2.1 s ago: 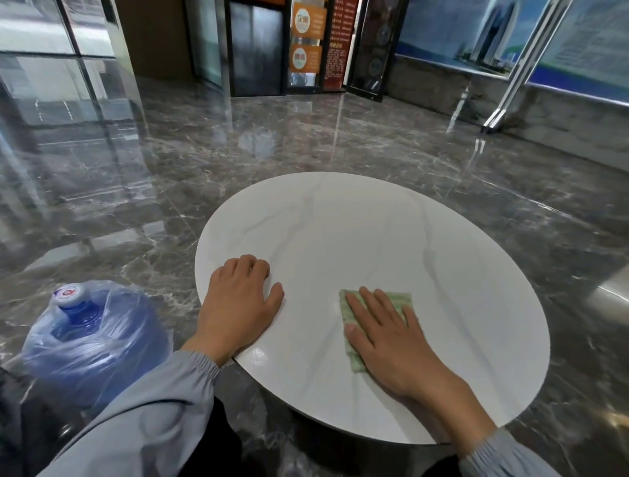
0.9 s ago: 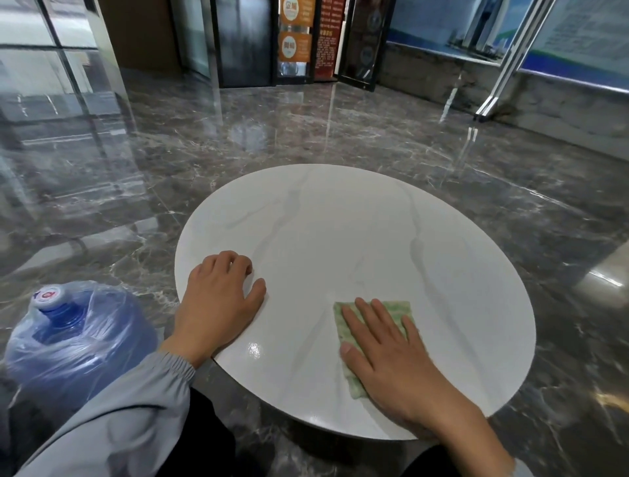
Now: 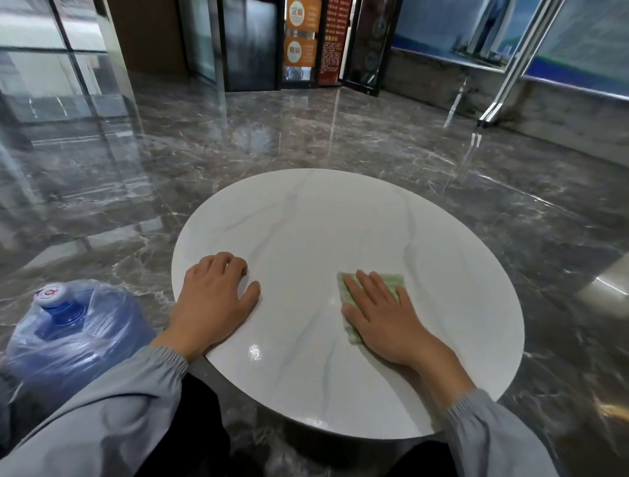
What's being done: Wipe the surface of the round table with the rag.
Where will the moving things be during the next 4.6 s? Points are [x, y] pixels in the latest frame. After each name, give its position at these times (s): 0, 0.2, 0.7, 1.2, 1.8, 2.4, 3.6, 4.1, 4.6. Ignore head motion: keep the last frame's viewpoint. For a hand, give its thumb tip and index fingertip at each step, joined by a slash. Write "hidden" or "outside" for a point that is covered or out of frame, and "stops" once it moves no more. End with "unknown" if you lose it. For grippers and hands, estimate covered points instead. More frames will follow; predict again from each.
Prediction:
green rag: [374, 306] [387, 344] [380, 274] [372, 253] [400, 314] [385, 233] [436, 251] [435, 281] [444, 360]
left hand: [254, 285]/[241, 279] [264, 285]/[257, 275] [311, 276]/[310, 263] [311, 277]/[311, 263] [311, 278]/[310, 265] [311, 277]/[311, 263] [369, 271]/[370, 258] stops
right hand: [350, 304]/[349, 274] [363, 342]/[361, 305] [357, 268]/[360, 247] [350, 248]/[353, 231] [375, 309]/[375, 279] [364, 228]/[368, 214] [414, 245]/[418, 231] [412, 275]/[412, 254] [414, 352]/[413, 315]

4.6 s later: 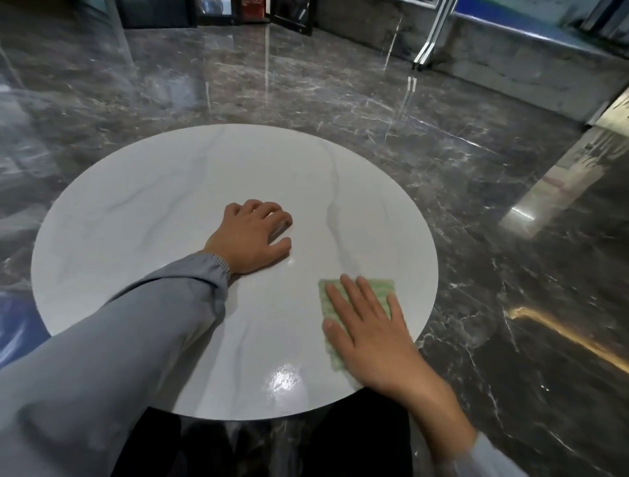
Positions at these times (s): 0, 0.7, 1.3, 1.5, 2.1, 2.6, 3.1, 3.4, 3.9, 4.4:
green rag: [360, 320] [310, 369] [397, 252] [398, 215] [412, 253] [390, 338] [410, 225] [332, 183] [367, 178] [260, 162]
right hand: [331, 317]/[331, 279] [269, 386]/[269, 333] [373, 246]/[378, 227] [376, 209]/[383, 196] [388, 246]/[393, 226] [360, 332]/[367, 291] [390, 220]/[397, 204] [311, 180]/[315, 165] [348, 175]/[353, 164] [238, 162]/[237, 148]

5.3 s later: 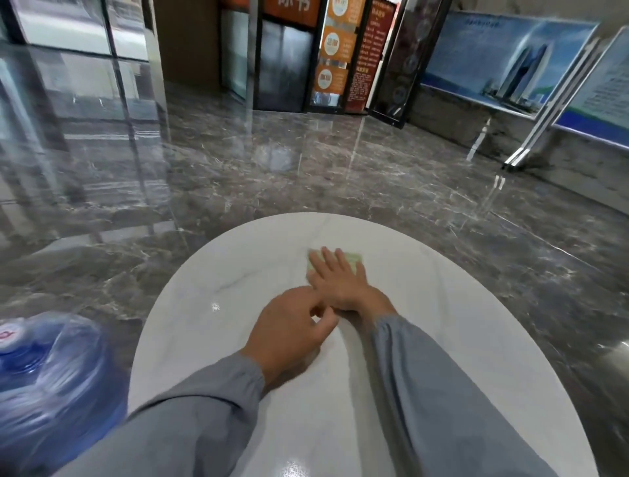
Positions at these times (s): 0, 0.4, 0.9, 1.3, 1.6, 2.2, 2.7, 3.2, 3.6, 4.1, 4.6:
green rag: [334, 271] [353, 261] [424, 255] [311, 224] [423, 251] [346, 227] [431, 258] [447, 268] [278, 231] [425, 255] [297, 227]
left hand: [330, 312]/[324, 319] [316, 302]/[312, 298] [324, 299]/[322, 286] [325, 299]/[322, 288] [326, 299]/[324, 287] [324, 297]/[322, 285] [324, 297]/[322, 286] [327, 298]/[323, 289] [326, 296]/[324, 282] [327, 297]/[325, 286] [323, 301]/[322, 289]
right hand: [311, 273]/[313, 251] [334, 256]/[335, 241] [406, 248]/[409, 239] [296, 221]/[295, 212] [407, 241]/[411, 240] [325, 221]/[331, 213] [410, 251]/[417, 242] [425, 259]/[431, 250] [260, 231]/[256, 219] [406, 251]/[410, 242] [276, 226]/[277, 213]

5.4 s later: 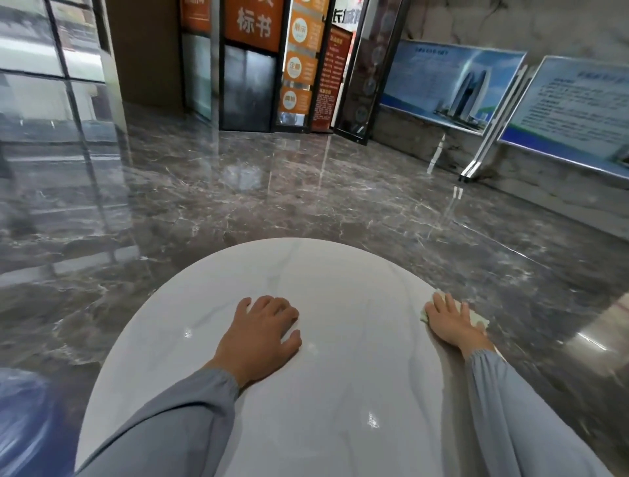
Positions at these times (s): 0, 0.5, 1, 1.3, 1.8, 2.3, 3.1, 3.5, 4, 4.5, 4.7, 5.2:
green rag: [453, 315] [186, 305] [442, 350] [392, 348] [213, 366] [324, 346] [489, 433] outside [375, 465] outside outside outside
left hand: [296, 331]/[295, 322] [172, 407]/[173, 408] [178, 423]/[171, 413] [181, 420]/[173, 408] [123, 388]/[120, 364] [115, 390]/[121, 365] [162, 454]/[176, 417] [129, 464]/[156, 414] [149, 460]/[172, 421] outside/[212, 467] outside outside
right hand: [429, 306]/[434, 294] [155, 311]/[156, 287] [419, 347]/[421, 326] [365, 342]/[369, 318] [181, 374]/[183, 339] [295, 346]/[299, 317] [459, 430]/[460, 393] outside [337, 469]/[339, 414] outside outside/[468, 467] outside

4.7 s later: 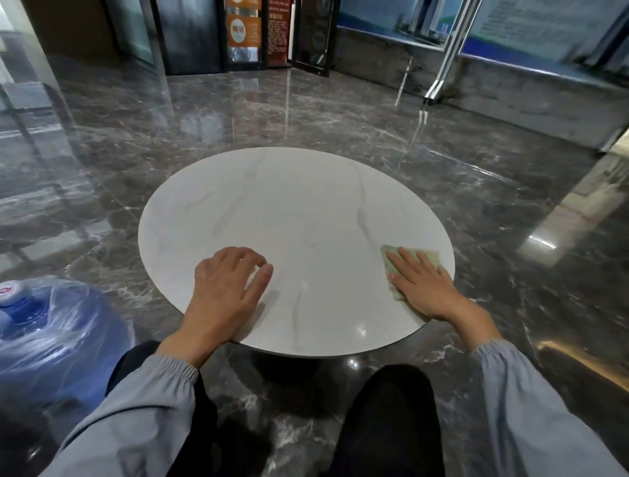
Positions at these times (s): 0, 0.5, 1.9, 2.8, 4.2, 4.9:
green rag: [412, 272] [354, 321] [425, 231] [419, 259] [378, 288] [291, 305]
left hand: [260, 272]/[262, 270] [272, 282]/[264, 281] [242, 268]/[238, 257] [235, 264]/[232, 256] [243, 270]/[241, 270] [230, 260]/[234, 258]
right hand: [396, 273]/[393, 251] [342, 333]/[328, 301] [409, 231]/[411, 217] [405, 262]/[402, 241] [368, 295]/[358, 269] [261, 341]/[243, 311]

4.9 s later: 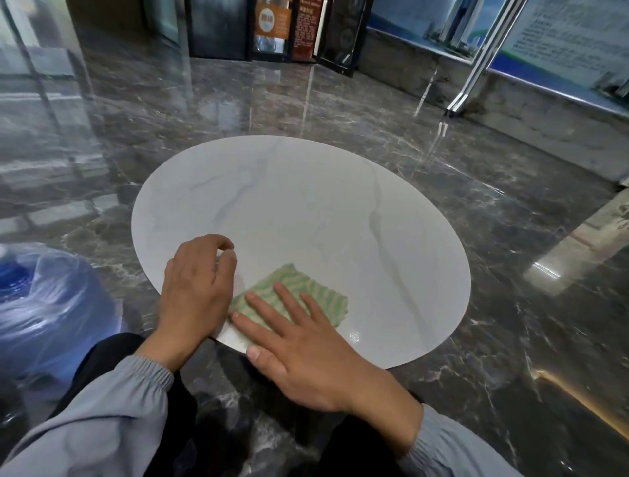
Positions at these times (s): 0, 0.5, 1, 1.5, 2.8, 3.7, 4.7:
green rag: [288, 310] [306, 295] [367, 272] [420, 261] [309, 221] [345, 195] [360, 178]
left hand: [226, 252]/[232, 249] [229, 251]/[231, 252] [227, 251]/[231, 252] [228, 253]/[231, 254] [231, 257]/[226, 248] [232, 264]/[228, 254] [214, 216]/[208, 210]
right hand: [250, 347]/[234, 310] [281, 295]/[270, 263] [345, 259]/[342, 241] [403, 255]/[405, 236] [283, 219]/[283, 199] [324, 189]/[328, 177] [342, 172]/[348, 164]

